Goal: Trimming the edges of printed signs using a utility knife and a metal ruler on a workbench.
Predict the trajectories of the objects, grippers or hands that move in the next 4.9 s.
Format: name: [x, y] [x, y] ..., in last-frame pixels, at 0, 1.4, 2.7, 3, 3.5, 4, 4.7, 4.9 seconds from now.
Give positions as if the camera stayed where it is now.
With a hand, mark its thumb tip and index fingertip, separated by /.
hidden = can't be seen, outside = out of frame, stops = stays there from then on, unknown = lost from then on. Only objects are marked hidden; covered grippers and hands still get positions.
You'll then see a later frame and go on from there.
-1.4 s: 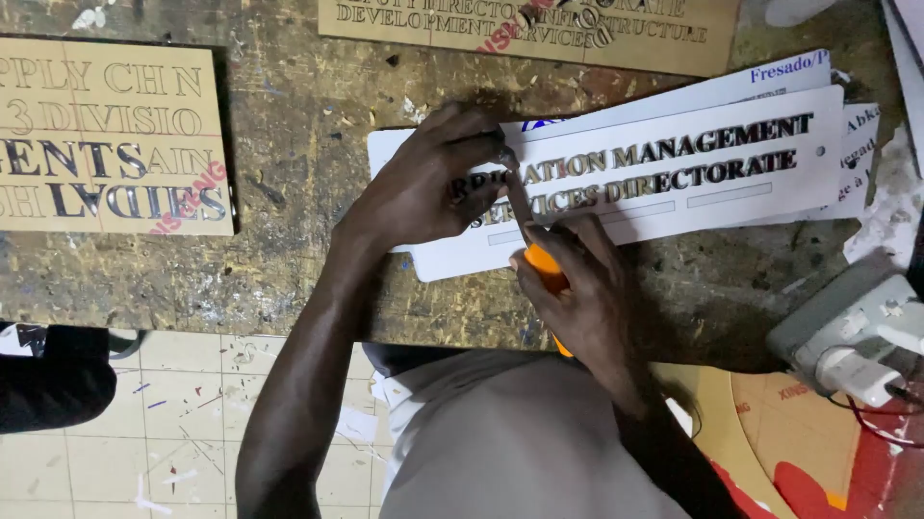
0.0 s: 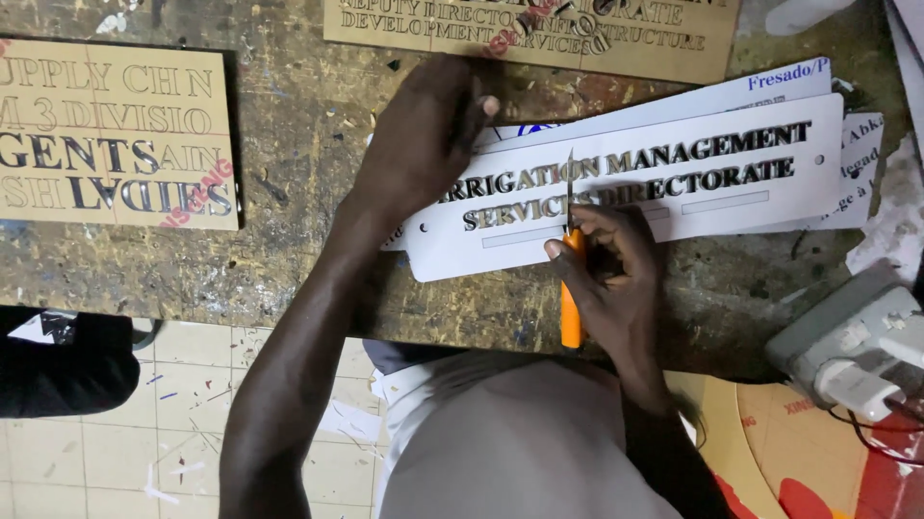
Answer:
orange utility knife: [572, 252] [570, 266] [576, 256] [579, 259] [594, 254] [594, 253] [552, 267] [547, 265]
left hand: [496, 97]/[472, 112] [514, 218]/[517, 172] [501, 205]/[520, 191] [494, 199]/[526, 185] [509, 181]/[529, 171] [508, 181]/[535, 172] [495, 167]/[513, 155] [502, 172]/[507, 155]
right hand: [554, 251]/[572, 213] [557, 264]/[548, 239] [558, 256]/[553, 222] [560, 259]/[557, 224] [567, 258]/[571, 222] [567, 256]/[573, 218] [530, 270]/[535, 230] [524, 267]/[531, 224]

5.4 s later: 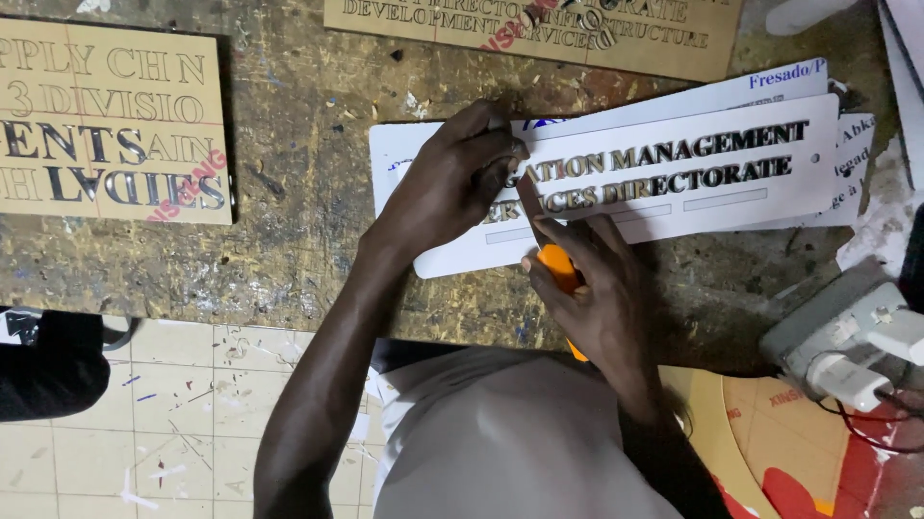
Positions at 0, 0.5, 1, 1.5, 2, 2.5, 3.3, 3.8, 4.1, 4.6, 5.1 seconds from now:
orange utility knife: [553, 261] [547, 262] [541, 264] [543, 265] [543, 264] [544, 266] [578, 263] [582, 258] [579, 258] [578, 252] [586, 266]
white Irrigation Management sign: [622, 183] [621, 183] [622, 183] [623, 184] [623, 184] [624, 183] [633, 182] [632, 180] [626, 181] [626, 181] [614, 220]
left hand: [508, 163]/[516, 165] [509, 175]/[524, 174] [512, 179]/[524, 179] [513, 175]/[529, 177] [510, 174]/[533, 174] [513, 171]/[538, 173] [512, 181]/[526, 181] [520, 185]/[528, 182] [382, 73]/[410, 60] [349, 135]/[358, 65] [471, 216]/[493, 200]
right hand: [529, 265]/[539, 220] [518, 266]/[531, 222] [511, 261]/[528, 221] [517, 257]/[535, 222] [517, 258]/[534, 225] [518, 260]/[537, 227] [555, 257]/[568, 220] [559, 253]/[572, 213] [559, 255]/[574, 214] [562, 247]/[573, 204] [576, 266]/[590, 218]

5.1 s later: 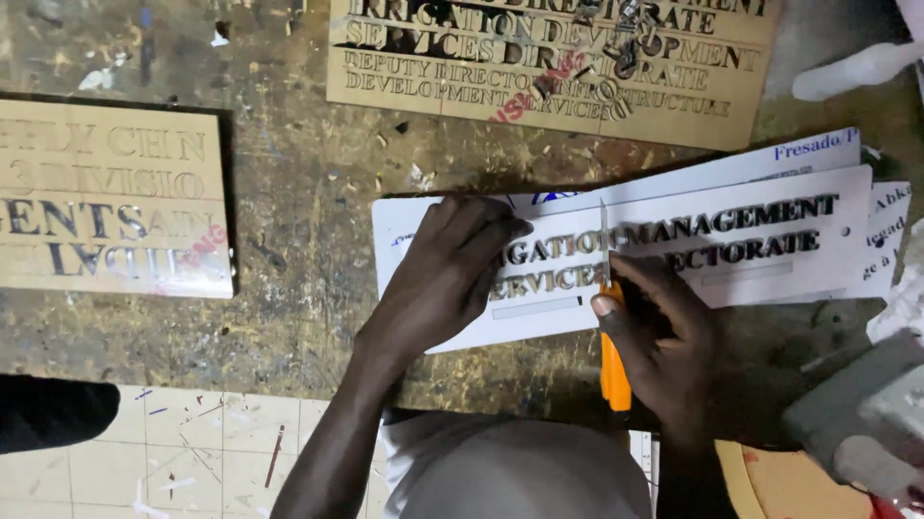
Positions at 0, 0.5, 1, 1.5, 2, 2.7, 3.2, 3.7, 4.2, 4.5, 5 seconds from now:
orange utility knife: [611, 303] [624, 343] [632, 282] [602, 296] [611, 298] [613, 298] [619, 286] [612, 283] stops
white Irrigation Management sign: [638, 258] [665, 289] [668, 242] [641, 218] [640, 207] [640, 210] [622, 235] stops
white panel with blue Fresado print: [621, 205] [621, 205] [621, 205] [621, 205] [621, 205] [621, 205] [627, 183] stops
left hand: [501, 250]/[522, 237] [442, 224]/[475, 198] [502, 243]/[515, 212] [534, 252]/[535, 231] [531, 248]/[532, 234] [541, 249]/[537, 231] [527, 241]/[527, 225] [530, 224]/[531, 215] [532, 222]/[534, 211] stops
right hand: [600, 302]/[615, 257] [622, 351]/[638, 309] [633, 286]/[638, 248] [596, 276]/[584, 241] [611, 275]/[591, 248] [602, 275]/[585, 260] [612, 269]/[594, 227] [613, 263]/[590, 235] [610, 261]/[585, 227] [608, 260]/[584, 228] [602, 267]/[580, 233]

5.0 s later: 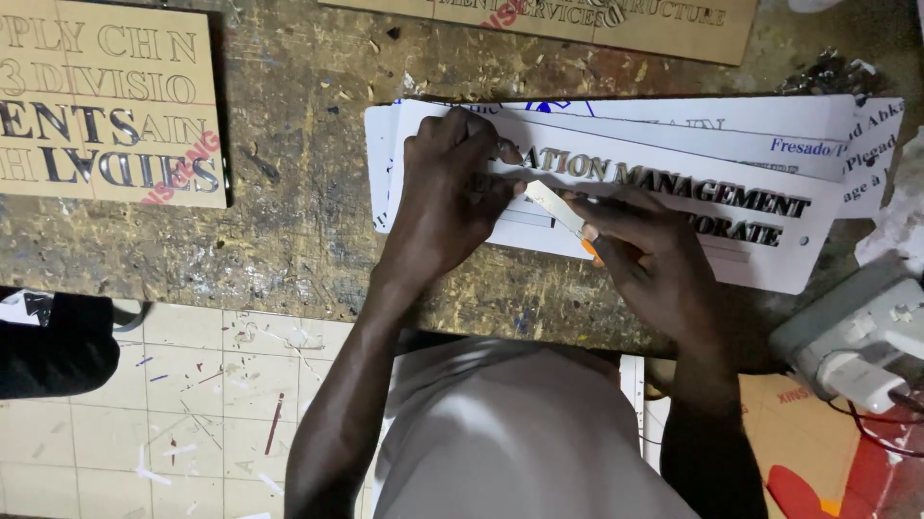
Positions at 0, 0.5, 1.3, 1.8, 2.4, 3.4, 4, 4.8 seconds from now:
left hand: [517, 187]/[515, 168] [504, 185]/[512, 185] [508, 192]/[517, 181] [511, 192]/[517, 183] [515, 194]/[518, 179] [507, 169]/[519, 158] [462, 124]/[472, 130] [473, 198]/[483, 182]
right hand: [589, 231]/[565, 195] [597, 233]/[573, 192] [591, 234]/[568, 199] [589, 236]/[569, 201] [589, 235]/[568, 200] [587, 233]/[569, 195] [585, 223]/[572, 179] [563, 263]/[554, 215]

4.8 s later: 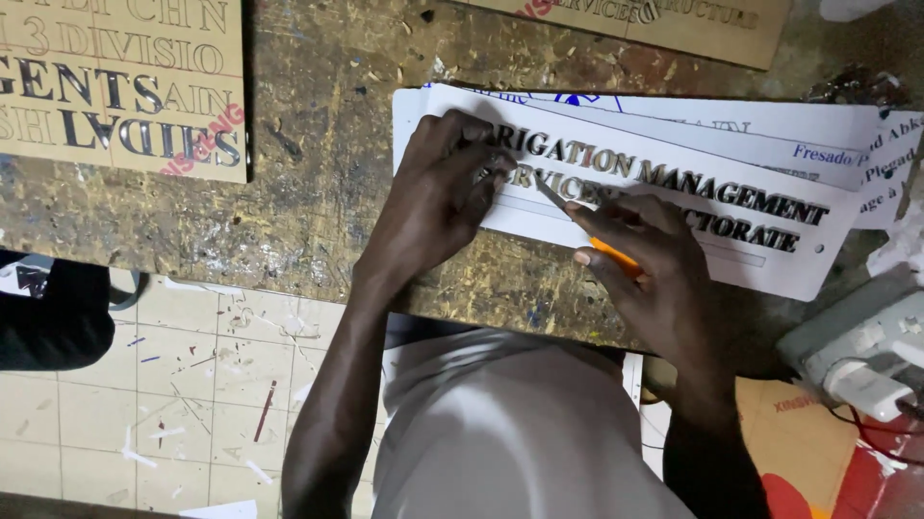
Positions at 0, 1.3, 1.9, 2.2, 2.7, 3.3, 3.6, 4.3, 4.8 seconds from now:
left hand: [494, 184]/[506, 167] [509, 194]/[512, 164] [507, 195]/[510, 163] [512, 190]/[512, 168] [523, 178]/[519, 174] [515, 175]/[512, 182] [511, 187]/[517, 176] [500, 189]/[515, 171] [492, 205]/[527, 173]
right hand: [581, 253]/[576, 203] [597, 257]/[565, 214] [596, 256]/[566, 215] [592, 258]/[569, 213] [590, 259]/[584, 209] [589, 256]/[582, 207] [588, 256]/[583, 201] [583, 263]/[566, 219] [580, 258]/[561, 215]

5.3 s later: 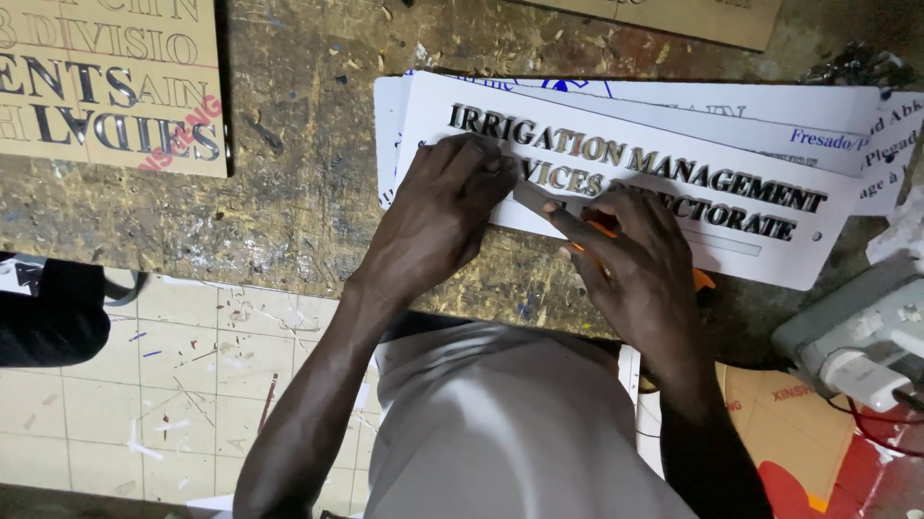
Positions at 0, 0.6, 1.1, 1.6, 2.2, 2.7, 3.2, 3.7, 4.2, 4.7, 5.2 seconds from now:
orange utility knife: [606, 234] [611, 227] [605, 225] [603, 235] [602, 246] [591, 242] [587, 244] [572, 255] [572, 254] [557, 261] [544, 262]
left hand: [485, 202]/[516, 171] [476, 198]/[513, 167] [487, 176]/[520, 148] [491, 174]/[513, 162] [491, 174]/[514, 147] [461, 155]/[472, 155] [442, 53]/outside [427, 65]/[442, 43] [458, 162]/[475, 151] [485, 191]/[493, 176] [490, 184]/[493, 171]
right hand: [585, 243]/[555, 204] [592, 232]/[557, 199] [578, 228]/[566, 188] [590, 244]/[565, 199] [578, 254]/[568, 206] [565, 249]/[559, 199] [558, 252]/[559, 196] [561, 233]/[553, 178] [564, 226]/[556, 177] [554, 232]/[548, 178] [542, 232]/[546, 177]

